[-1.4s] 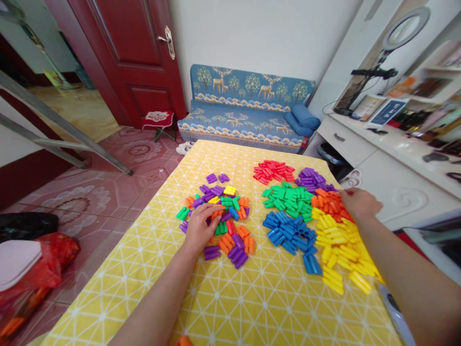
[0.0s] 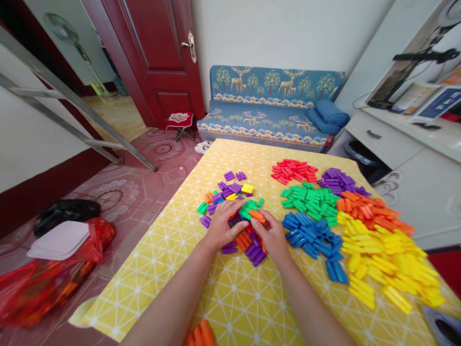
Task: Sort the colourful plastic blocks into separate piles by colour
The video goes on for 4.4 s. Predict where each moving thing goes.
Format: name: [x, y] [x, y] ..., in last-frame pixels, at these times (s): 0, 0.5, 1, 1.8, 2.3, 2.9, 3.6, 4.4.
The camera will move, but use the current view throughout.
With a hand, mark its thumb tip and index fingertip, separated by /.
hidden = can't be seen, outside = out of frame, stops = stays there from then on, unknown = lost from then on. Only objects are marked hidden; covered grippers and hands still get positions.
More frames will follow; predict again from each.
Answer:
orange block: [257, 216] [252, 225] [253, 228] hidden hidden hidden hidden hidden
green block: hidden [226, 203] [239, 217] [287, 197] hidden hidden hidden hidden
left hand: [247, 223]/[248, 203] [232, 206]/[235, 202] [241, 216]/[244, 218] [243, 216]/[244, 219] [242, 215]/[244, 215] [241, 220]/[245, 210] [238, 210]/[240, 210] [244, 216]/[243, 211]
right hand: [252, 219]/[252, 212] [252, 228]/[246, 226] [246, 230]/[246, 211] [296, 200]/[297, 196] [325, 195]/[328, 193] [252, 220]/[248, 200] [252, 214]/[249, 212] [256, 214]/[254, 209]

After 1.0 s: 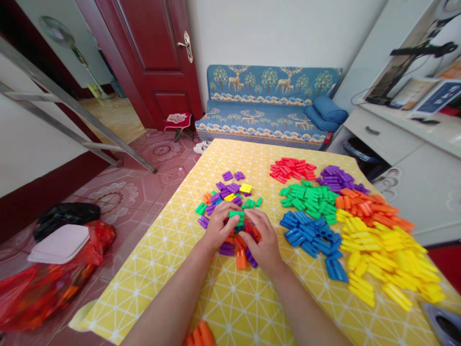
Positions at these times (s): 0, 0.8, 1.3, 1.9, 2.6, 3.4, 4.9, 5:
green block: [237, 217] [285, 195] hidden hidden hidden hidden hidden hidden
left hand: [239, 216]/[242, 218] [241, 216]/[242, 219] [240, 215]/[243, 215] [240, 220]/[244, 210] [236, 210]/[238, 210] [242, 216]/[242, 210] [223, 207]/[219, 195] [225, 208]/[223, 198]
right hand: [244, 230]/[244, 211] [294, 199]/[295, 194] [323, 193]/[327, 190] [250, 219]/[246, 199] [250, 214]/[247, 211] [254, 213]/[252, 208] [251, 219]/[248, 204] [250, 219]/[246, 205]

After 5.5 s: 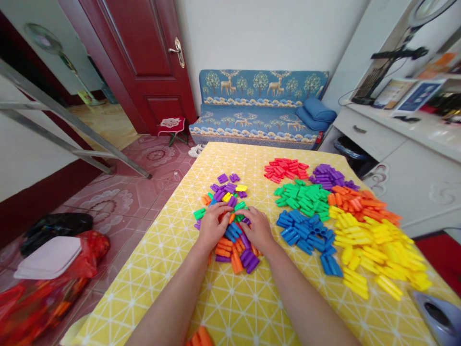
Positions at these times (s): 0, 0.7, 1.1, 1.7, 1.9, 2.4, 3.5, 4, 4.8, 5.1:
green block: [240, 215] [240, 218] [257, 205] [299, 195] hidden hidden hidden hidden hidden hidden
purple block: hidden hidden [254, 221] [254, 221] [254, 221] [253, 220] [341, 173] hidden hidden hidden
right hand: [242, 223]/[235, 214] [243, 223]/[237, 215] [262, 209]/[259, 203] [296, 195]/[293, 192] [266, 213]/[260, 208] [259, 220]/[253, 216] [346, 158]/[346, 159] [319, 172]/[320, 167] [247, 215]/[241, 202] [251, 210]/[251, 204]

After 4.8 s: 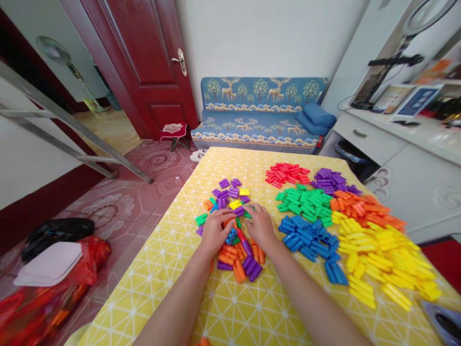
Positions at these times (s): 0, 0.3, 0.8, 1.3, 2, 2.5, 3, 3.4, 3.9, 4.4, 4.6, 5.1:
green block: [247, 213] [251, 212] [247, 225] [300, 196] hidden hidden hidden hidden hidden hidden hidden hidden
orange block: [256, 238] [256, 238] [256, 238] [256, 238] [255, 240] [255, 238] [246, 226] [246, 225] [251, 220] [333, 197] [371, 194] [366, 198]
left hand: [233, 220]/[238, 217] [233, 220]/[238, 217] [234, 220]/[238, 217] [233, 221]/[237, 217] [234, 220]/[238, 216] [228, 216]/[233, 216] [237, 223]/[242, 217] [232, 224]/[241, 217] [233, 219]/[235, 213] [231, 217]/[232, 211] stops
right hand: [249, 221]/[242, 207] [253, 216]/[252, 210] [245, 229]/[246, 219] [298, 199]/[299, 189] [258, 252]/[251, 233] [255, 239]/[251, 228] [241, 226]/[241, 221] [241, 229]/[241, 219] [248, 221]/[247, 213] [329, 198]/[332, 194] [366, 195]/[370, 193] [354, 194]/[358, 194]

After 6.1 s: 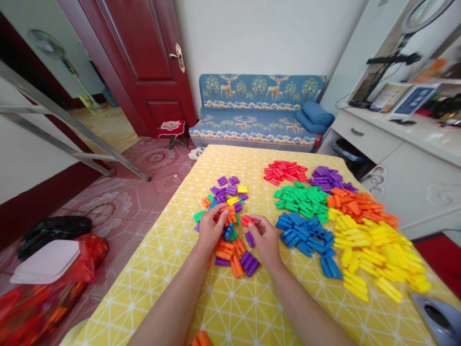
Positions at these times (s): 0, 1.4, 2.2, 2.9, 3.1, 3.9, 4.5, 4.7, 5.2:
red block: [247, 221] [257, 172] stops
purple block: hidden hidden hidden hidden hidden [236, 214] [238, 212] [274, 188] [330, 175]
left hand: [227, 211]/[228, 207] [227, 212]/[229, 206] [226, 211]/[229, 206] [234, 217]/[237, 209] [237, 220]/[237, 207] [232, 220]/[235, 208] [229, 214]/[230, 206] stops
right hand: [250, 224]/[248, 219] [251, 190]/[245, 181] [249, 197]/[249, 182] [241, 218]/[237, 208] [241, 220]/[237, 202] [240, 217]/[239, 208] [240, 218]/[241, 206] [274, 193]/[278, 184] [328, 176]/[333, 175]

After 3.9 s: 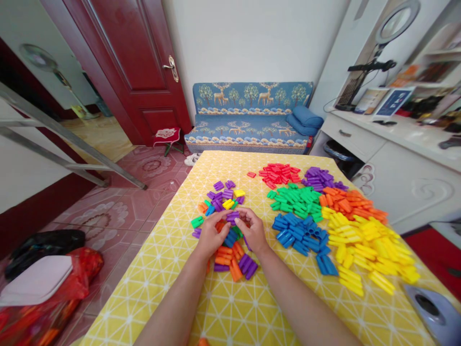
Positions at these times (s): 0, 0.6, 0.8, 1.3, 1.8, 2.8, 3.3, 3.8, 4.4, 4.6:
purple block: [233, 217] [235, 215] [268, 190] [322, 174] [313, 174] hidden hidden hidden hidden hidden
left hand: [229, 223]/[232, 211] [226, 217]/[227, 210] [225, 217]/[228, 213] [225, 216]/[228, 214] [225, 217]/[229, 214] [183, 197]/[192, 192] [213, 333]/[229, 288] [233, 288]/[235, 250] [233, 195]/[234, 186] [229, 194]/[233, 186]
right hand: [237, 220]/[236, 211] [237, 220]/[237, 208] [268, 195]/[272, 185] [319, 175]/[324, 174] [311, 178]/[315, 173] [243, 221]/[238, 220] [244, 221]/[238, 222] [249, 219]/[242, 218] [245, 204]/[242, 203] [247, 205]/[243, 204]

